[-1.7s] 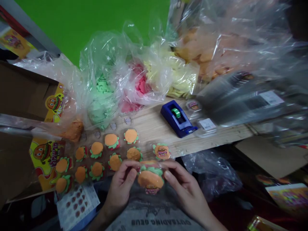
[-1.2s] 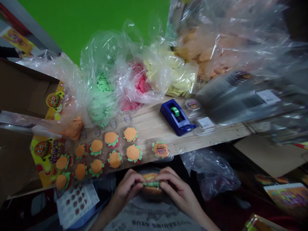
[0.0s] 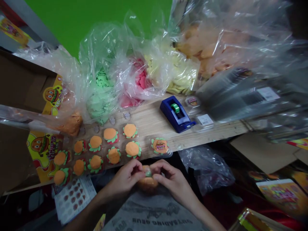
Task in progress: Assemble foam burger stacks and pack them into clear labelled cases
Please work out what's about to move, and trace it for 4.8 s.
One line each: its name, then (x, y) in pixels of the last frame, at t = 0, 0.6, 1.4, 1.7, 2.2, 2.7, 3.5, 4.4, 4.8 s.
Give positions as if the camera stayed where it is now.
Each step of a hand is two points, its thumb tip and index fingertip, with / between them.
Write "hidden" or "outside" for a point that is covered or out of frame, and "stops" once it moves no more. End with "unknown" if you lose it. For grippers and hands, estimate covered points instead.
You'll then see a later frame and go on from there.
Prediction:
foam burger in clear labelled case: (148, 179) (155, 183) (160, 165) (163, 178) (153, 179) (155, 179) (156, 164) (154, 113) (154, 113)
left hand: (144, 173)/(140, 173) (144, 174)/(142, 174) (143, 157)/(143, 162) (152, 172)/(152, 170) (143, 174)/(143, 173) (145, 175)/(143, 175) (136, 144)/(136, 148) (127, 109)/(129, 108) (125, 105)/(124, 104)
right hand: (151, 174)/(152, 173) (153, 171)/(158, 179) (175, 162)/(166, 155) (169, 169)/(160, 169) (159, 175)/(155, 178) (159, 173)/(156, 175) (185, 164)/(176, 153) (163, 124)/(161, 117) (136, 126)/(135, 128)

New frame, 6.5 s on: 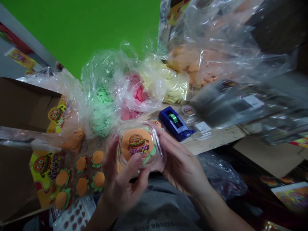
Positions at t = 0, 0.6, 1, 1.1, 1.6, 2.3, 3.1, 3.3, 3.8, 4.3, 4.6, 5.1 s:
foam burger in clear labelled case: (138, 146) (134, 155) (135, 168) (138, 167) (146, 170) (143, 198) (149, 196) (148, 193) (151, 192) (164, 204) (160, 184) (158, 196)
left hand: (137, 161)/(141, 155) (136, 192)/(102, 150) (117, 170)/(116, 154) (120, 170)/(123, 157) (126, 170)/(131, 163) (146, 184)/(151, 190) (143, 178)/(146, 184) (148, 173)/(148, 179) (140, 179)/(140, 180) (161, 184)/(162, 190) (149, 172)/(151, 172) (150, 185)/(147, 187)
right hand: (158, 137)/(148, 124) (153, 146)/(143, 129) (155, 150)/(145, 141) (158, 153)/(148, 146) (163, 155)/(154, 154) (155, 203)/(155, 200) (158, 189)/(163, 194) (161, 192)/(168, 201) (163, 189)/(165, 192) (164, 189)/(166, 197) (168, 177)/(166, 178) (158, 189)/(156, 189)

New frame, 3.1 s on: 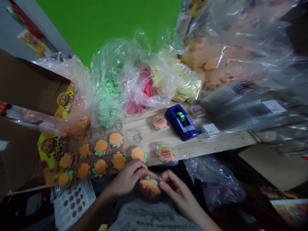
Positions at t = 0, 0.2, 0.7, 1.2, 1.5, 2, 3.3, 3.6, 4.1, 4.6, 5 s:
foam burger in clear labelled case: (150, 186) (149, 184) (152, 183) (164, 195) (161, 176) (158, 188) (166, 198) (168, 199) (173, 198) (176, 191) (185, 170)
left hand: (145, 169)/(147, 175) (150, 165)/(149, 170) (142, 170)/(141, 171) (162, 177)/(163, 182) (151, 164)/(153, 165) (150, 176)/(147, 178) (161, 185)/(159, 188) (162, 185)/(158, 189) (166, 186)/(164, 190) (168, 174)/(164, 177) (164, 148)/(163, 133)
right hand: (159, 181)/(163, 186) (162, 184)/(167, 193) (165, 181)/(165, 185) (165, 181)/(166, 189) (171, 170)/(168, 172) (159, 181)/(156, 181) (163, 185)/(164, 192) (162, 185)/(164, 192) (170, 186)/(170, 190) (175, 174)/(171, 176) (218, 155)/(178, 146)

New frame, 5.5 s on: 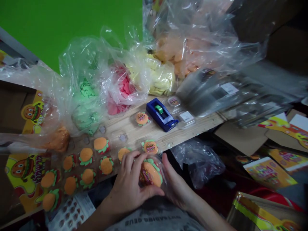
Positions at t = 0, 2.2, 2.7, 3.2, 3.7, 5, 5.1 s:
foam burger in clear labelled case: (151, 173) (143, 170) (132, 150) (134, 155) (134, 157) (137, 202) (137, 204)
left hand: (163, 193)/(148, 155) (126, 156)/(131, 156) (114, 149)/(117, 151) (116, 157)/(119, 148) (119, 164)/(122, 156) (125, 213)/(129, 192) (126, 215)/(134, 197)
right hand: (161, 152)/(139, 157) (141, 142)/(132, 156) (136, 167)/(140, 133) (140, 173)/(141, 140) (143, 171)/(140, 145) (149, 200)/(137, 196) (147, 200)/(138, 199)

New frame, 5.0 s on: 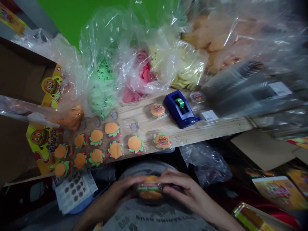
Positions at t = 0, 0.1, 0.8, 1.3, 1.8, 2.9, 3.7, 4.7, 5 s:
foam burger in clear labelled case: (150, 188) (150, 189) (153, 190) (154, 186) (156, 186) (166, 193) (187, 184) (159, 177) (159, 183)
left hand: (135, 195)/(141, 177) (137, 197)/(146, 183) (141, 189)/(150, 184) (146, 183)/(146, 184) (148, 180)/(148, 183) (159, 183)/(157, 187) (179, 182)/(179, 183) (158, 170)/(159, 171) (158, 171)/(158, 177)
right hand: (164, 189)/(151, 182) (163, 188)/(151, 185) (160, 193)/(150, 187) (152, 184)/(150, 185) (153, 178)/(152, 185) (160, 180)/(161, 186) (204, 209)/(197, 183) (160, 168)/(159, 172) (160, 171)/(160, 177)

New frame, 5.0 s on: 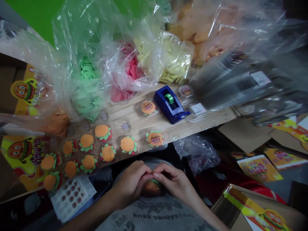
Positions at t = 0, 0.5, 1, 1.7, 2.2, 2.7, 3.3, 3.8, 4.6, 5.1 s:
foam burger in clear labelled case: (153, 185) (154, 179) (164, 186) (170, 186) (184, 164) (169, 169) (166, 177) (170, 181) (243, 164) (229, 144)
left hand: (151, 173)/(152, 178) (145, 170)/(147, 174) (156, 176)/(154, 180) (163, 177)/(161, 180) (156, 145)/(158, 151) (151, 150)/(160, 144) (184, 196)/(165, 163) (181, 178)/(166, 172) (209, 121)/(213, 104) (225, 72)/(232, 50)
right hand: (152, 173)/(153, 178) (158, 171)/(156, 173) (157, 176)/(157, 181) (164, 173)/(168, 178) (220, 197)/(183, 136) (196, 154)/(162, 147) (161, 157)/(157, 164) (162, 160)/(164, 168) (260, 154)/(249, 153) (251, 138)/(237, 132)

